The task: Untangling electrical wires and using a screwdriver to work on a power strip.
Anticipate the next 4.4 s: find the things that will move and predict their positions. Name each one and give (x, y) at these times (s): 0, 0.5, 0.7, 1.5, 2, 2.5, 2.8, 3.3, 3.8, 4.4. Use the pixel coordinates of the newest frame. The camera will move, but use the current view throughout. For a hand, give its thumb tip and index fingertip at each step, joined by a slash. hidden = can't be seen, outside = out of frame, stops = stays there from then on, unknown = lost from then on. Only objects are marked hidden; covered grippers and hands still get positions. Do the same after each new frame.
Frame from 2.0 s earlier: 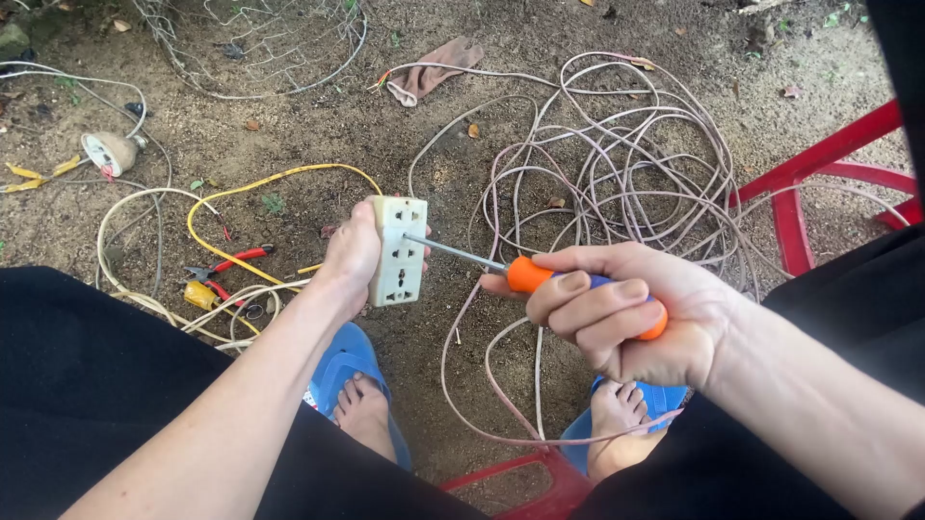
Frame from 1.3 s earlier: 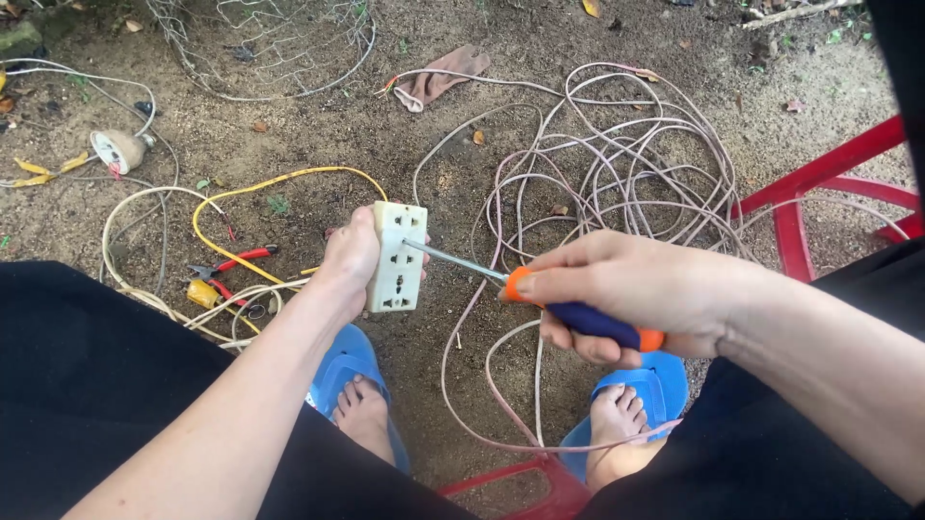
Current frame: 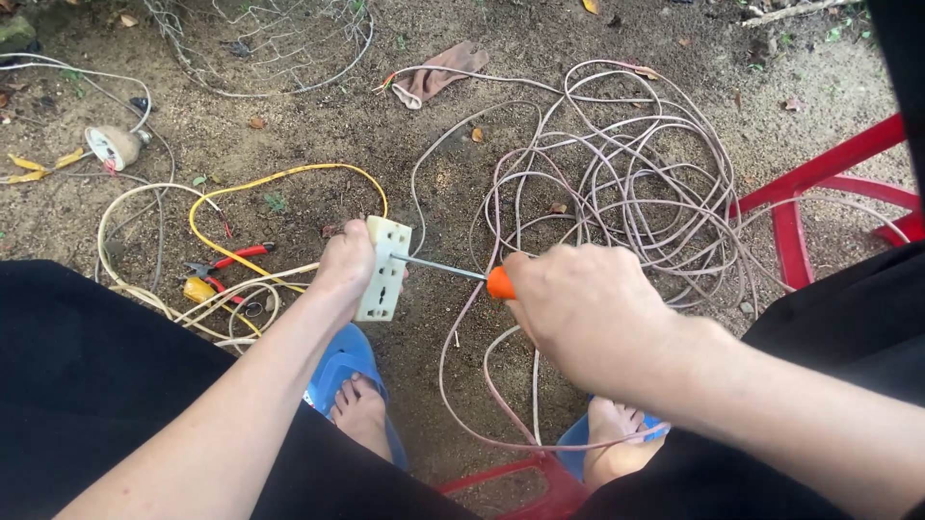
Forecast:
white power strip: (382, 269) (377, 269) (375, 267) (385, 274) (371, 263) (370, 253) (370, 254) (378, 267) (421, 290) (420, 287)
orange and blue screwdriver: (506, 283) (505, 295) (492, 281) (497, 292) (491, 280) (480, 260) (471, 262) (471, 277) (515, 235) (529, 301)
left hand: (357, 217)/(388, 246) (350, 222)/(392, 253) (350, 219)/(393, 256) (356, 227)/(395, 261) (342, 220)/(374, 243) (334, 224)/(373, 218) (338, 223)/(380, 217) (346, 228)/(393, 237) (393, 252)/(434, 271) (397, 250)/(432, 264)
right hand: (519, 298)/(534, 283) (498, 316)/(518, 325) (499, 287)/(516, 284) (507, 277)/(477, 310) (490, 294)/(488, 265) (515, 251)/(468, 278) (511, 251)/(455, 272) (485, 265)/(452, 298) (549, 223)/(533, 217) (523, 306)/(518, 340)

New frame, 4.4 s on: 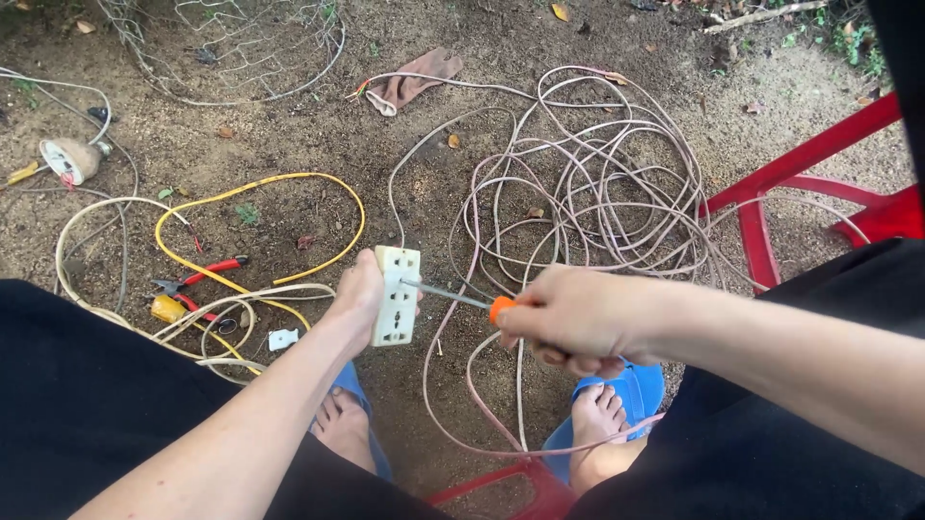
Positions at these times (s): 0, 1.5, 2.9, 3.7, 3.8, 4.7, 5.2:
white power strip: (396, 296) (377, 300) (381, 288) stops
orange and blue screwdriver: (507, 311) (489, 307) (488, 282) (476, 299) (483, 291) (498, 291) (493, 292)
left hand: (371, 259)/(407, 272) (357, 256)/(390, 277) (351, 252)/(394, 252) (348, 250)/(391, 260) (352, 257)/(396, 268) (347, 259)/(387, 259) (349, 252)/(395, 253)
right hand: (502, 316)/(497, 350) (482, 298)/(485, 326) (512, 265)/(481, 297) (463, 301)/(511, 348) (499, 301)/(522, 318) (517, 271)/(484, 317) (515, 277)/(471, 301)

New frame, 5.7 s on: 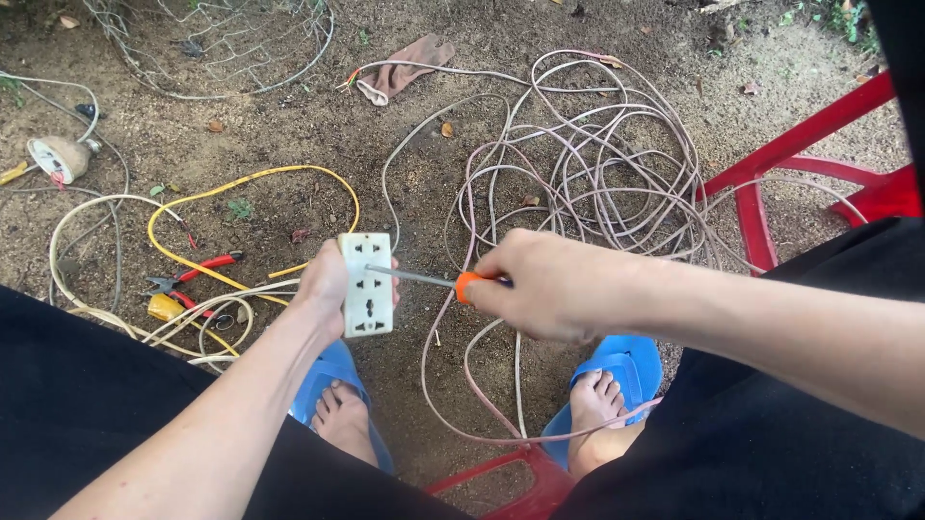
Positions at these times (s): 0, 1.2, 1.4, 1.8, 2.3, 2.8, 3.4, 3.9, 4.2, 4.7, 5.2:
orange and blue screwdriver: (474, 287) (478, 270) (476, 275) (468, 279) (466, 288) (448, 269) (448, 244) (485, 281) (476, 276) (473, 282) (450, 288)
left hand: (338, 242)/(382, 247) (342, 238)/(389, 239) (338, 236)/(385, 233) (340, 232)/(379, 232) (339, 247)/(384, 254) (348, 252)/(385, 259) (357, 249)/(393, 255) (343, 240)/(384, 238) (339, 239)/(384, 237) (338, 233)/(382, 237) (330, 249)/(371, 256)
right hand: (472, 285)/(475, 318) (497, 255)/(459, 290) (498, 259)/(452, 289) (474, 261)/(436, 290) (464, 287)/(486, 320) (471, 272)/(497, 278) (476, 250)/(476, 232) (485, 265)/(474, 303) (484, 255)/(447, 293) (479, 263)/(439, 286) (440, 284)/(469, 304)

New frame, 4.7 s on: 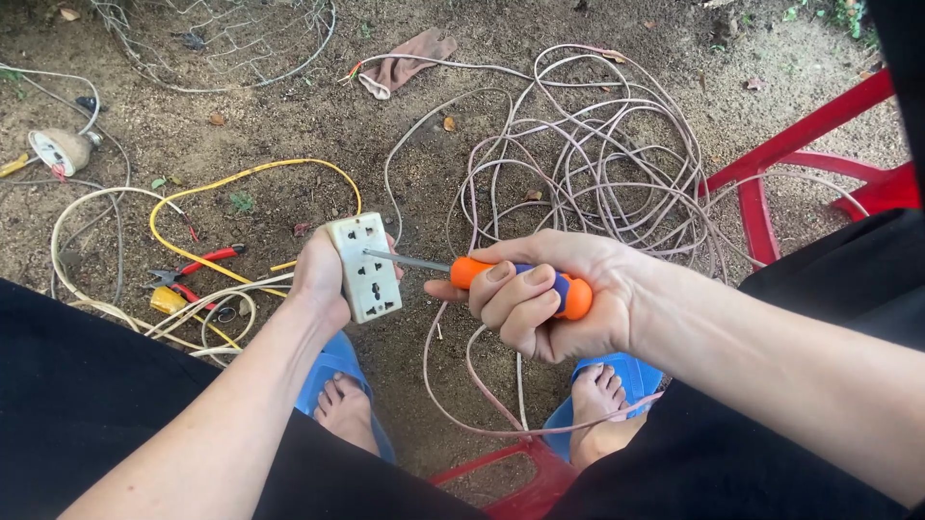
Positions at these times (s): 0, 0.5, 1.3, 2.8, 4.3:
white power strip: (366, 267) (358, 287) (355, 268) (362, 265) (345, 275)
orange and blue screwdriver: (474, 274) (451, 281) (476, 231) (458, 252) (470, 289)
left hand: (338, 226)/(382, 230) (330, 242)/(371, 250) (324, 236)/(364, 234) (335, 233)/(373, 226) (311, 230)/(353, 254)
right hand: (480, 255)/(440, 279) (441, 277)/(470, 297) (460, 237)/(497, 243) (487, 263)/(469, 240) (467, 288)/(486, 312)

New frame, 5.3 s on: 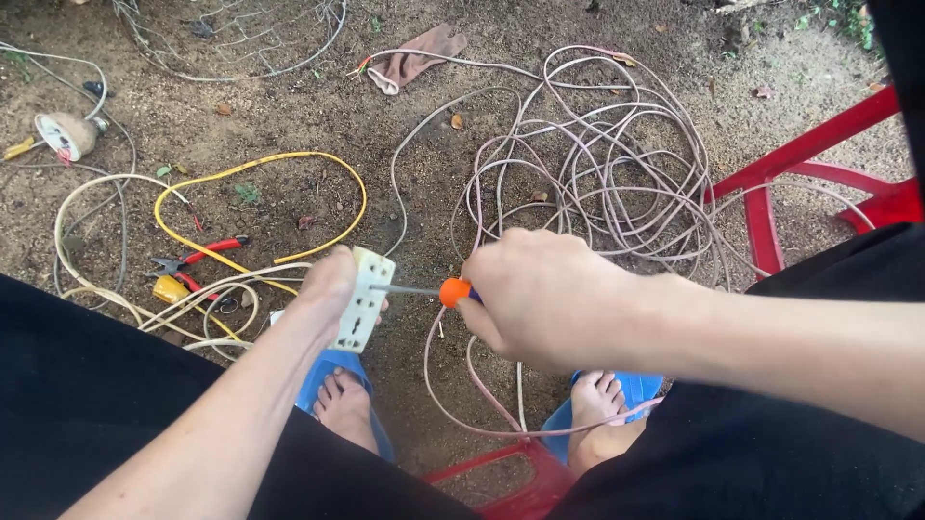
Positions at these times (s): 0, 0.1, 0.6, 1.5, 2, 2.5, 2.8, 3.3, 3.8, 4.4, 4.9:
white power strip: (364, 299) (362, 304) (350, 284) (345, 299) (359, 309) (343, 287) (340, 285) (355, 288) (362, 290) (364, 293) (365, 298)
orange and blue screwdriver: (458, 293) (457, 289) (454, 311) (452, 306) (466, 290) (439, 306) (463, 283) (473, 294) (467, 286) (466, 289) (467, 294)
left hand: (336, 245)/(381, 270) (339, 262)/(376, 281) (313, 238)/(343, 258) (328, 251)/(348, 284) (338, 269)/(367, 288) (316, 256)/(351, 273) (308, 253)/(348, 256) (337, 255)/(377, 262) (346, 250)/(384, 264) (352, 262)/(386, 271) (353, 264)/(387, 275)
right hand: (469, 300)/(501, 299) (479, 291)/(499, 305) (466, 303)/(458, 335) (452, 297)/(443, 322) (480, 324)/(481, 289) (451, 301)/(439, 323) (478, 276)/(467, 278) (486, 307)/(496, 308) (484, 298)/(489, 284) (484, 300)/(487, 281) (486, 311)/(496, 293)

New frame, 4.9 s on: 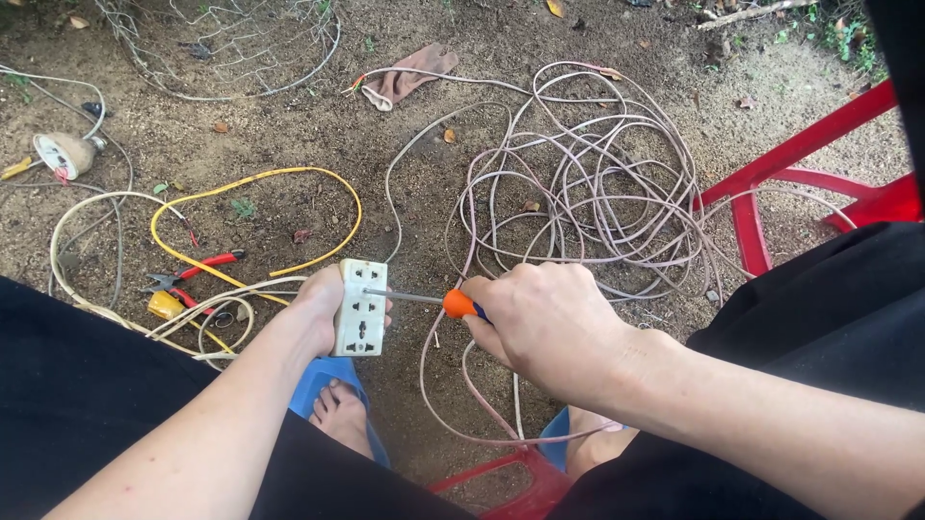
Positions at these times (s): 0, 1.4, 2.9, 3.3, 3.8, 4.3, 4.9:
white power strip: (361, 308) (347, 316) (344, 313) (356, 325) (345, 297) (346, 302) (357, 311)
orange and blue screwdriver: (461, 303) (442, 329) (432, 340) (457, 293) (444, 332) (466, 320) (462, 295)
left hand: (349, 274)/(382, 285) (330, 276)/(363, 301) (312, 274)/(346, 293) (346, 286)/(378, 298) (318, 262)/(354, 277) (327, 274)/(367, 276) (334, 282)/(376, 289)
right hand: (480, 320)/(490, 302) (465, 342)/(472, 321) (439, 330)/(424, 341) (490, 319)/(470, 268) (463, 338)/(453, 358) (488, 297)/(472, 347) (490, 307)/(481, 293)

